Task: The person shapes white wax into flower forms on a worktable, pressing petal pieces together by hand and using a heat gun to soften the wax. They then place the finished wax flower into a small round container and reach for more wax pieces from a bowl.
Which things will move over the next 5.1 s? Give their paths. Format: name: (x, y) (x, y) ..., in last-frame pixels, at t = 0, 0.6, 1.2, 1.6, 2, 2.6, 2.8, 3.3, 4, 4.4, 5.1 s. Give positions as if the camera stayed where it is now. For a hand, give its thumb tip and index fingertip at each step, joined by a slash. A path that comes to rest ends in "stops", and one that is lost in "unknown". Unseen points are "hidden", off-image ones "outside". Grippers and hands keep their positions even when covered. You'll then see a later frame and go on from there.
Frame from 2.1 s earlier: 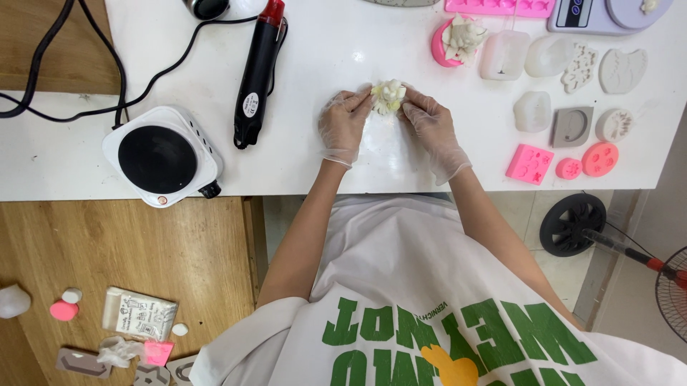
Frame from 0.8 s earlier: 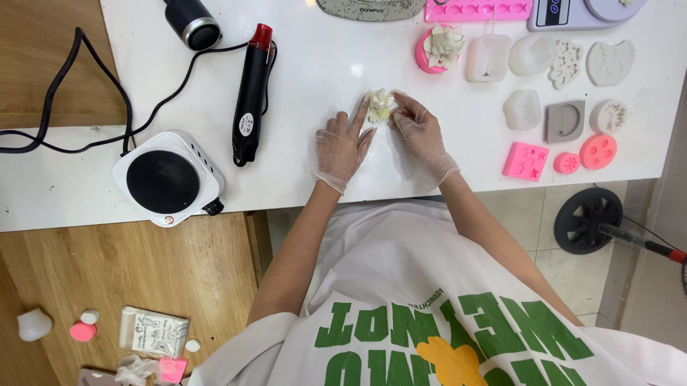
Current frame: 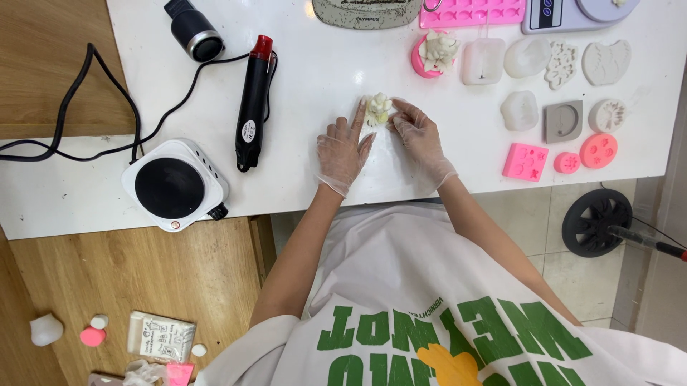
right hand: (393, 122)/(391, 101) (380, 122)/(390, 104) (376, 120)/(389, 105) (377, 119)/(389, 104) (376, 119)/(388, 104) (376, 118)/(391, 102) (376, 120)/(391, 103) (377, 117)/(390, 103) (376, 119)/(389, 105) (378, 121)/(392, 103) (392, 132)/(398, 110)

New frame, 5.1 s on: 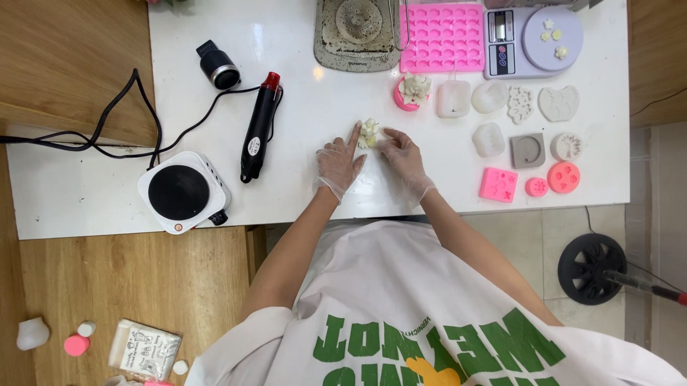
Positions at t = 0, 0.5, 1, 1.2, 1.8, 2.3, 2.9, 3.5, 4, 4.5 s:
white wax figurine with flower base: (368, 133) (367, 131) (367, 130) (378, 119) (423, 121) (462, 83) outside outside outside (580, 29)
left hand: (365, 155)/(359, 123) (349, 161)/(322, 131) (340, 185)/(308, 162) (341, 186)/(313, 166) (365, 127)/(390, 127) (395, 74)/(444, 68) (471, 22)/outside (523, 44)/outside (513, 43)/outside (511, 11)/outside
right hand: (380, 149)/(386, 133) (379, 124)/(382, 120) (379, 121)/(381, 118) (388, 114)/(390, 111) (440, 110)/(450, 105) (494, 62)/(508, 51) outside outside outside outside

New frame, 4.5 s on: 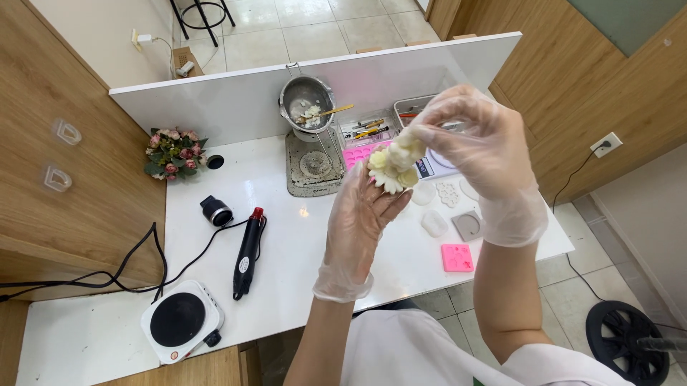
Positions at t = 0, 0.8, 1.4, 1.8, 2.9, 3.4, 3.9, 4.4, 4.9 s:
white wax figurine with flower base: (397, 162) (414, 169) (403, 173) (349, 205) (353, 244) (347, 242) (349, 242) (358, 250) (374, 240)
left hand: (357, 164)/(381, 153) (462, 232)/(377, 181) (370, 208)/(387, 172) (323, 219)/(334, 199) (323, 258)/(345, 244) (315, 259)/(342, 244) (315, 259)/(346, 247) (324, 259)/(351, 253) (328, 254)/(359, 245)
right hand: (408, 133)/(422, 126) (458, 114)/(458, 110) (413, 129)/(419, 125) (360, 187)/(367, 182) (352, 222)/(358, 221) (351, 213)/(352, 213) (350, 216)/(352, 215) (353, 245)/(357, 224) (373, 226)/(374, 219)

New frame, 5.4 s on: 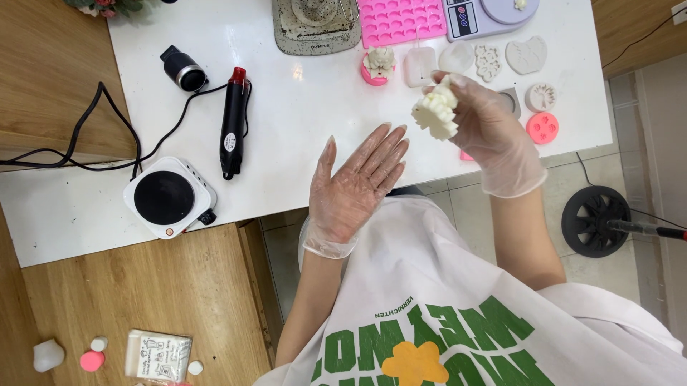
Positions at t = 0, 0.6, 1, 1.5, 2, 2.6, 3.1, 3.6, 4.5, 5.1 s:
white wax figurine with flower base: (438, 109) (380, 167) (373, 170) (382, 165) (381, 154) (380, 155) (425, 115) (464, 59) (458, 63) (454, 68)
round translucent silicone mold: (456, 57) (456, 57) (456, 57) (456, 57) (456, 57) (456, 57) (456, 57) (456, 57) (456, 57) (448, 75)
left hand: (329, 136)/(383, 124) (324, 139)/(373, 120) (324, 134)/(369, 114) (340, 126)/(380, 112) (341, 118)/(383, 106) (346, 120)/(379, 112) (338, 144)/(368, 140) (311, 155)/(338, 150) (318, 163)/(345, 159) (322, 163)/(346, 161)
right hand: (459, 80)/(441, 74) (373, 167)/(381, 135) (363, 179)/(370, 144) (374, 170)/(380, 147) (377, 159)/(384, 132) (378, 160)/(387, 139) (424, 108)/(432, 100) (464, 60)/(475, 50) (444, 98)/(476, 56) (433, 92)/(459, 70)

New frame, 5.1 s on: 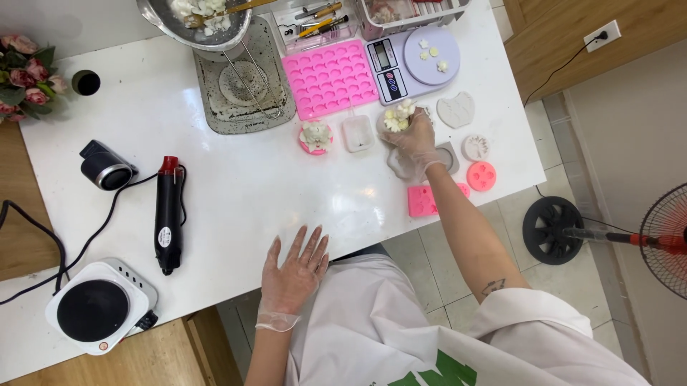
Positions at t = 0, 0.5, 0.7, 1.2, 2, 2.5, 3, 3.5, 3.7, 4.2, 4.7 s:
white wax figurine with flower base: (398, 116) (390, 131) (340, 162) (262, 168) (256, 157) stops
round translucent silicone mold: (393, 125) (388, 138) (340, 169) (265, 174) (261, 161) stops
faceted translucent silicone mold: (399, 163) (399, 163) (399, 163) (399, 163) (399, 163) (399, 163) (399, 163) (401, 160) (400, 157) (409, 138) (410, 148)
left hand: (277, 236)/(303, 225) (277, 230)/(304, 219) (268, 232)/(295, 221) (226, 267)/(250, 247) (245, 258)/(269, 244) (253, 259)/(267, 258) (292, 253)/(296, 251) (293, 245)/(312, 239) (291, 245)/(309, 237) stops
right hand: (382, 136)/(404, 113) (376, 154)/(388, 115) (341, 185)/(335, 144) (276, 184)/(255, 157) (310, 194)/(303, 139) (496, 127)/(498, 115) (501, 152)/(507, 138) (389, 177)/(405, 147) (388, 169)/(405, 146) (404, 145)/(417, 132) (444, 94)/(456, 72)

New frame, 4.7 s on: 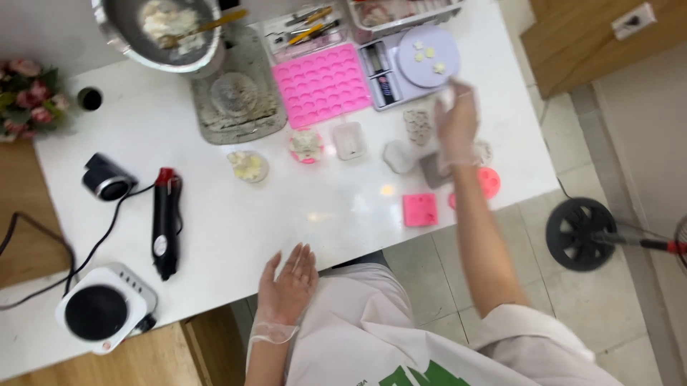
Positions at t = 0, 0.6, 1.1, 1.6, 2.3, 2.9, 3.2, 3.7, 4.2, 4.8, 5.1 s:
small white wax flower: (438, 68) (447, 70) (377, 163) (318, 301) (314, 302) (269, 180) (270, 171) stops
left hand: (280, 256)/(299, 246) (291, 253)/(309, 246) (294, 246)/(313, 230) (281, 301)/(306, 252) (293, 285)/(313, 252) (255, 284)/(272, 262) (253, 279)/(269, 259) (251, 279)/(267, 259) (254, 279)/(270, 260) stops
right hand: (439, 104)/(450, 82) (445, 72)/(453, 66) (371, 165)/(384, 141) (313, 291)/(319, 258) (321, 301)/(319, 268) (272, 187)/(278, 170) (274, 176)/(283, 158) stops

